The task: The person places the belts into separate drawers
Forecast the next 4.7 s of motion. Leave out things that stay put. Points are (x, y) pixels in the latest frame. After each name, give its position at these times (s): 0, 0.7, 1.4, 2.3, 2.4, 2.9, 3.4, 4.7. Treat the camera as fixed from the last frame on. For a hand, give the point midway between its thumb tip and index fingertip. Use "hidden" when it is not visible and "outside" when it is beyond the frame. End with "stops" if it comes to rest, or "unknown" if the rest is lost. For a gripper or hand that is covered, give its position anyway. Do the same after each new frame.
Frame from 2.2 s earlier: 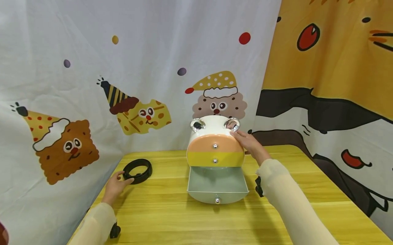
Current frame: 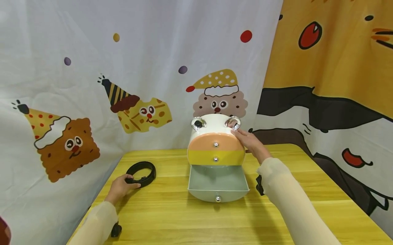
coiled black belt: (141, 174) (148, 172) (162, 171) (183, 171) (186, 172) (201, 176) (213, 179) (217, 178)
left hand: (137, 183) (143, 181) (155, 180) (174, 180) (175, 180) (190, 184) (203, 185) (210, 183)

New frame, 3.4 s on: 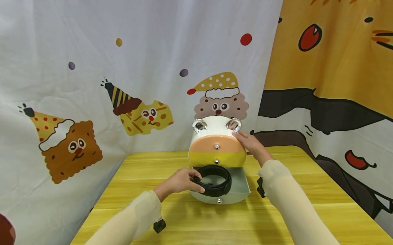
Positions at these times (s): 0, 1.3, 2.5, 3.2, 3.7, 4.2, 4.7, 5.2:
left hand: (204, 186) (211, 185) (202, 178) (202, 189) (211, 200) (217, 206) (220, 206) (222, 206)

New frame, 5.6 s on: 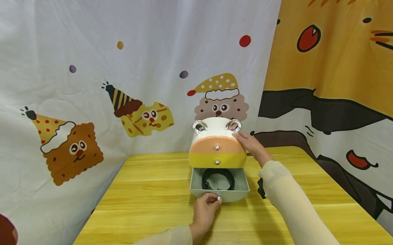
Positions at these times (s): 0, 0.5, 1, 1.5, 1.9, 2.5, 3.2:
pale green drawer with silver knob: (219, 186) (220, 182) (219, 180) (218, 178) (218, 177) (218, 175) (218, 173)
left hand: (222, 201) (222, 193) (221, 188) (221, 185) (221, 183) (220, 180) (220, 177)

